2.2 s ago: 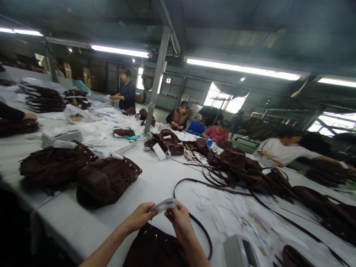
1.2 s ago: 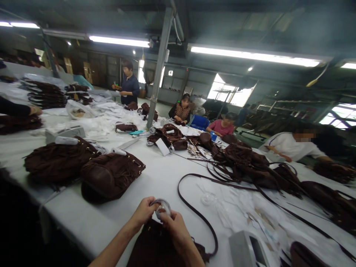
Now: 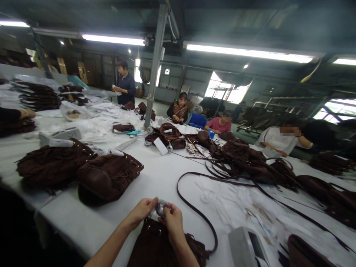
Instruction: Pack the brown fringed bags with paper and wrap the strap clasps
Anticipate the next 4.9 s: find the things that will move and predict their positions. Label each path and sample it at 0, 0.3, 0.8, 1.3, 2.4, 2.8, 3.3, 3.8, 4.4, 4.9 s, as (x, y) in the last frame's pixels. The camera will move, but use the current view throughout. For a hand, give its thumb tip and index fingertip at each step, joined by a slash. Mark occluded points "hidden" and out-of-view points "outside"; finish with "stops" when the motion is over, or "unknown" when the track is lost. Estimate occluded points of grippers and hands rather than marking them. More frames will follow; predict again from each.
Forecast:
left hand: (159, 198)/(159, 210) (159, 198)/(162, 209) (159, 198)/(162, 208) (158, 199)/(162, 207) (162, 200)/(164, 208) (160, 199)/(163, 207) (157, 198)/(163, 201) (162, 205)/(162, 212) (161, 202)/(165, 209) (163, 208)/(167, 208)
right hand: (164, 204)/(163, 203) (162, 205)/(163, 202) (165, 205)/(163, 196) (164, 203)/(164, 196) (162, 204)/(164, 197) (164, 202)/(162, 200) (161, 201)/(161, 197) (163, 210)/(163, 201) (165, 207)/(161, 204) (164, 209)/(163, 208)

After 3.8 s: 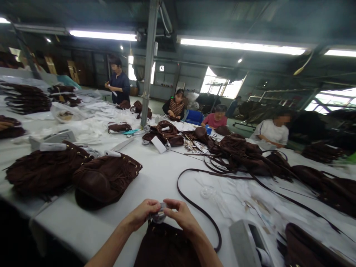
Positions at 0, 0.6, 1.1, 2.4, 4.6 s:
right hand: (164, 209)/(163, 200) (166, 206)/(162, 203) (165, 208)/(164, 207) (168, 217)/(163, 205) (217, 192)/(218, 191)

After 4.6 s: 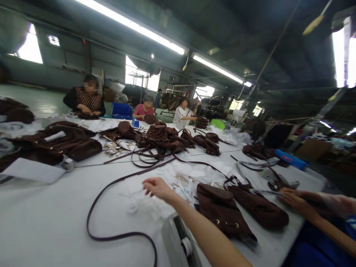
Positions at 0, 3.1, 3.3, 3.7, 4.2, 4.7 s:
tan paper strip: hidden (186, 173) (187, 174) outside outside outside
right hand: (137, 200)/(140, 196) (184, 175)/(186, 180) (189, 176)/(187, 178) outside outside outside

